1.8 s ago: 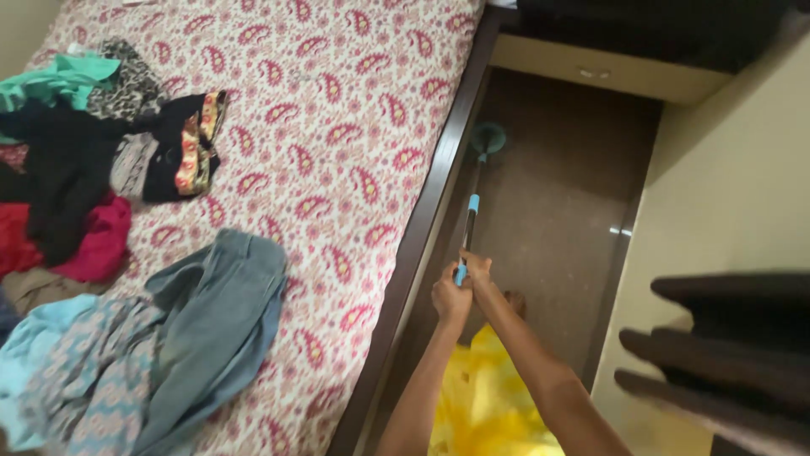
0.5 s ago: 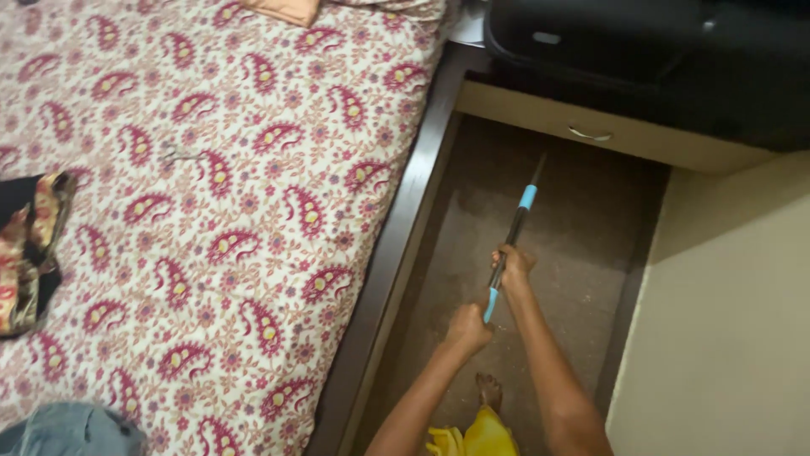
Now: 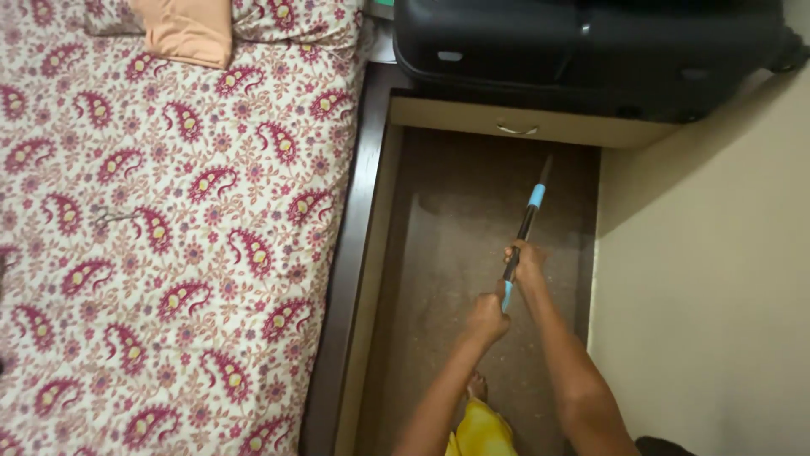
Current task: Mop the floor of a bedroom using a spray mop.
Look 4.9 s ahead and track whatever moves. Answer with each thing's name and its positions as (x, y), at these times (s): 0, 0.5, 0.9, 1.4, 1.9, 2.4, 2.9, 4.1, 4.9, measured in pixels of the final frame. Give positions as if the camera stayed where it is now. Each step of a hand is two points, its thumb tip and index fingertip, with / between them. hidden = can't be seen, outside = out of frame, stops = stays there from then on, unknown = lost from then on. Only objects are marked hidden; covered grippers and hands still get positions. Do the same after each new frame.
spin mop with blue and steel handle: (537, 196) (534, 330) outside (526, 356) (527, 221) (490, 312) outside (494, 341) outside
left hand: (500, 316)/(501, 287) outside outside outside (523, 347)/(504, 315) outside/(486, 432) outside outside outside
right hand: (515, 239)/(515, 241) (499, 355)/(499, 360) outside (504, 378)/(501, 379) (508, 258)/(509, 262) (478, 344)/(480, 345) outside (479, 372)/(479, 379) outside

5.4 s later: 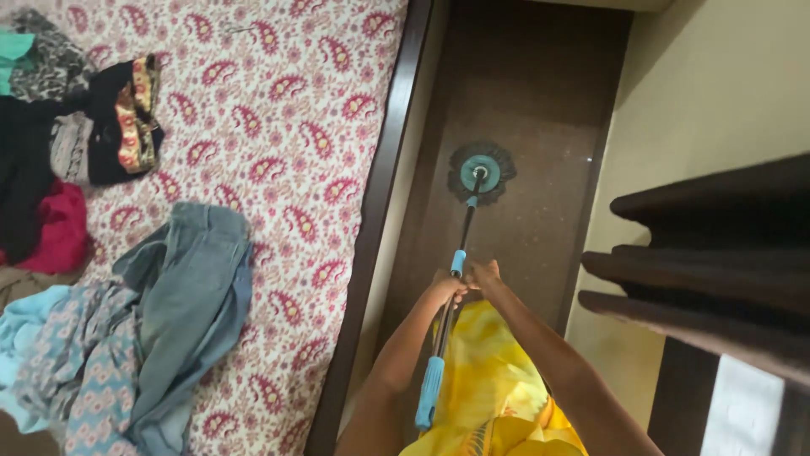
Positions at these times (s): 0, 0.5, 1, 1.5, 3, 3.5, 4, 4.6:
spin mop with blue and steel handle: (458, 261) (457, 262) (504, 153) (485, 164) (457, 226) (454, 242) (476, 237) (474, 248)
left hand: (470, 283)/(462, 284) (454, 296)/(448, 297) (428, 316)/(403, 284) (501, 177)/(491, 183) (462, 250)/(454, 255) (459, 264)/(452, 270) (480, 259)/(470, 272) (474, 271)/(463, 285)
right hand: (468, 257)/(467, 264) (485, 200)/(483, 210) (471, 188)/(471, 192) (475, 226)/(467, 233) (461, 210)/(469, 197) (456, 220)/(467, 221) (512, 185)/(500, 194) (530, 155)/(515, 163)

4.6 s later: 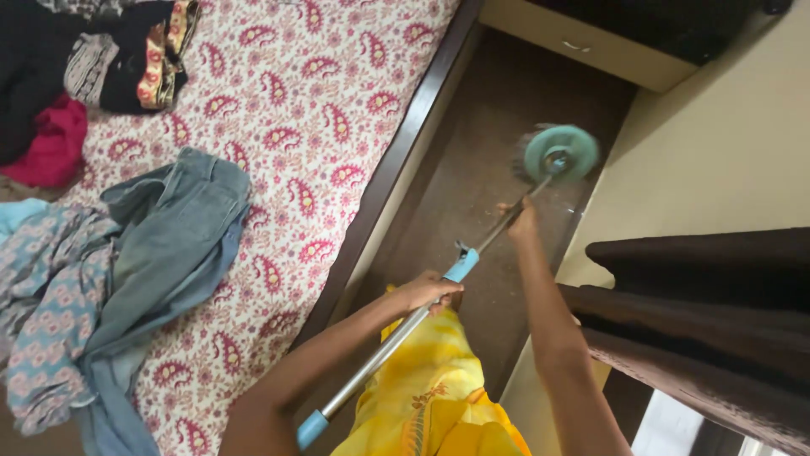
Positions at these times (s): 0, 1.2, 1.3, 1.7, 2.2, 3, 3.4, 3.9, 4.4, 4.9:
spin mop with blue and steel handle: (462, 266) (461, 242) (463, 240) (470, 250) (479, 236) (432, 281) (466, 220) (478, 159) (408, 249) (276, 418)
left hand: (462, 287)/(449, 297) (462, 258)/(461, 251) (465, 258)/(463, 254) (458, 302)/(460, 267) (440, 330)/(439, 295) (404, 407)/(400, 357) (455, 319)/(452, 283) (460, 247)/(455, 222) (386, 352)/(386, 321) outside
right hand: (529, 194)/(514, 198) (464, 222)/(461, 226) (466, 223)/(465, 228) (474, 227)/(478, 235) (482, 220)/(485, 227) (417, 289)/(417, 293) (461, 233)/(459, 242) (469, 214)/(469, 205) (400, 300)/(398, 279) (271, 436)/(280, 410)

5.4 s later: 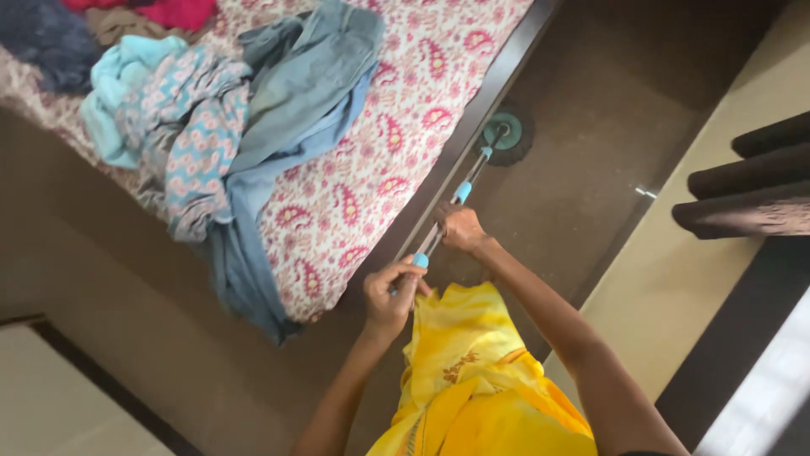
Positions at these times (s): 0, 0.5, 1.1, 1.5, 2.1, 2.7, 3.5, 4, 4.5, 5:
spin mop with blue and steel handle: (462, 193) (611, 86) (661, 130) (557, 281) (544, 271) (564, 158) (340, 343) (364, 302) (475, 223) (432, 305)
left hand: (414, 269)/(422, 265) (573, 130)/(578, 133) (627, 166)/(630, 178) (506, 294)/(510, 305) (511, 344)/(505, 346) (513, 206)/(516, 219) (268, 448)/(278, 449) (288, 388)/(295, 395) (419, 282)/(423, 287) (372, 377)/(378, 381)
right hand: (440, 228)/(437, 215) (571, 133)/(572, 127) (612, 160)/(614, 151) (510, 264)/(521, 263) (499, 262)/(504, 258) (517, 189)/(519, 186) (344, 338)/(345, 331) (359, 312)/(360, 305) (458, 247)/(460, 241) (419, 311)/(425, 308)

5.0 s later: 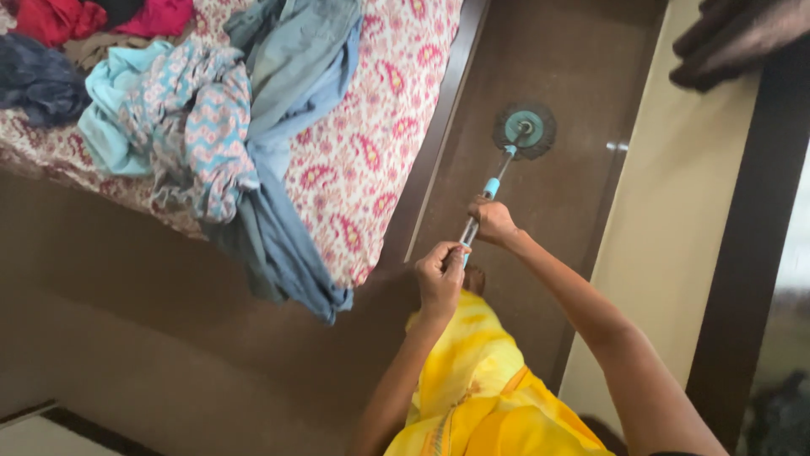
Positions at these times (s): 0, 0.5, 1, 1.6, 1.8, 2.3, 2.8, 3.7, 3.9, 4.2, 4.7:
spin mop with blue and steel handle: (491, 187) (388, 372) (393, 325) (502, 202) (508, 219) (402, 359) (322, 444) (489, 362) (508, 391) outside outside
left hand: (461, 248)/(467, 251) outside (332, 431)/(342, 435) (466, 265)/(473, 271) (472, 280)/(480, 288) outside outside (433, 444)/(436, 444) outside outside outside
right hand: (471, 223)/(477, 217) (379, 372)/(384, 361) (386, 337)/(379, 328) (482, 233)/(482, 229) (486, 245)/(487, 240) (380, 359)/(388, 357) (314, 427)/(319, 426) (468, 360)/(468, 356) (486, 378)/(486, 376) (459, 443)/(468, 440) outside

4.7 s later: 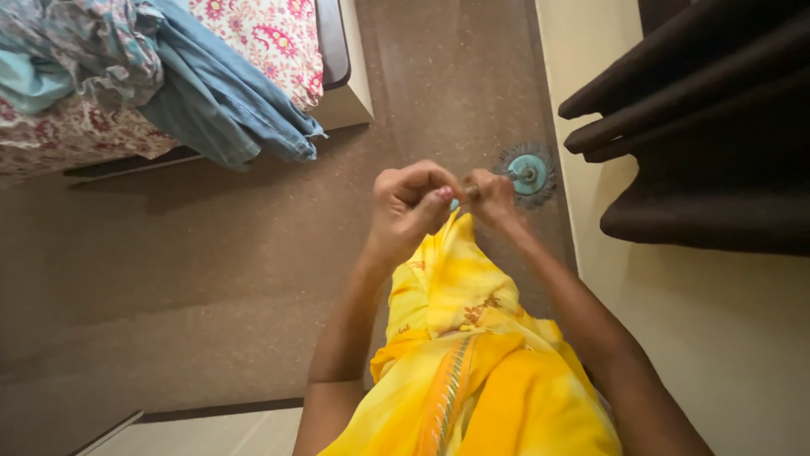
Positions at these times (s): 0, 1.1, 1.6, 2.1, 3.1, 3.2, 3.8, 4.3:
spin mop with blue and steel handle: (494, 185) (230, 127) (302, 141) (444, 210) (530, 356) (530, 369) (448, 243) (338, 87)
left hand: (440, 185)/(449, 192) (95, 168)/(113, 181) (156, 153)/(171, 170) (335, 176)/(335, 197) (514, 297)/(499, 309) (514, 317)/(499, 329) (352, 210)/(347, 226) (273, 150)/(277, 161)
right hand: (459, 188)/(466, 184) (246, 159)/(246, 152) (308, 160)/(306, 153) (420, 197)/(424, 195) (508, 311)/(511, 312) (510, 328)/(512, 326) (425, 227)/(428, 224) (343, 126)/(343, 115)

